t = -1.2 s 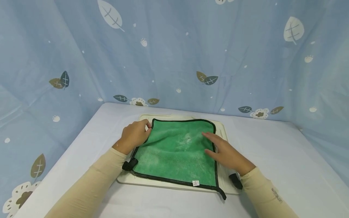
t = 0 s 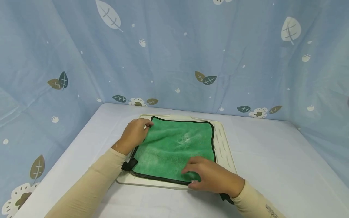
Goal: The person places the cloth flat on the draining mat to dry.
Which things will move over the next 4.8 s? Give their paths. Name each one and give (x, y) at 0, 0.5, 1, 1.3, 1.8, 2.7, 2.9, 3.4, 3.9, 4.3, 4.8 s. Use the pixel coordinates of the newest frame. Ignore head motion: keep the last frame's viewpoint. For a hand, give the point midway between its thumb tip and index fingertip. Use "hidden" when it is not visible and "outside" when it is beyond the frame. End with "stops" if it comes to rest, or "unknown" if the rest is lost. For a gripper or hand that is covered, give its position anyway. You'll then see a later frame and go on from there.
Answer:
left hand: (150, 127) (153, 130) (153, 132) (153, 132) (152, 132) stops
right hand: (184, 184) (185, 184) (189, 182) (189, 179) (193, 180) (190, 194) (190, 193) (190, 191) (197, 156) (206, 135) (208, 141)

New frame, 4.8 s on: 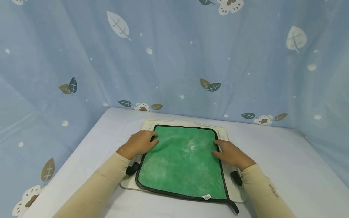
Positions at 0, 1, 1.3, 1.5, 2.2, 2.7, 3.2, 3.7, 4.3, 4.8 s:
right hand: (212, 147) (213, 142) (213, 142) (213, 141) (211, 147) (214, 147) (193, 167) (184, 183) (189, 188) (189, 190)

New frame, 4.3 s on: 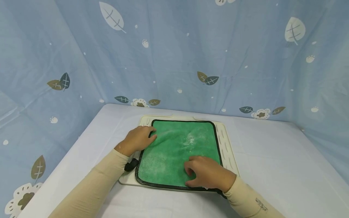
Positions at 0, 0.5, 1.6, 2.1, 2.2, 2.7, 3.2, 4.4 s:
right hand: (188, 183) (188, 186) (188, 192) (189, 191) (189, 190) (189, 191) (189, 191) (188, 170)

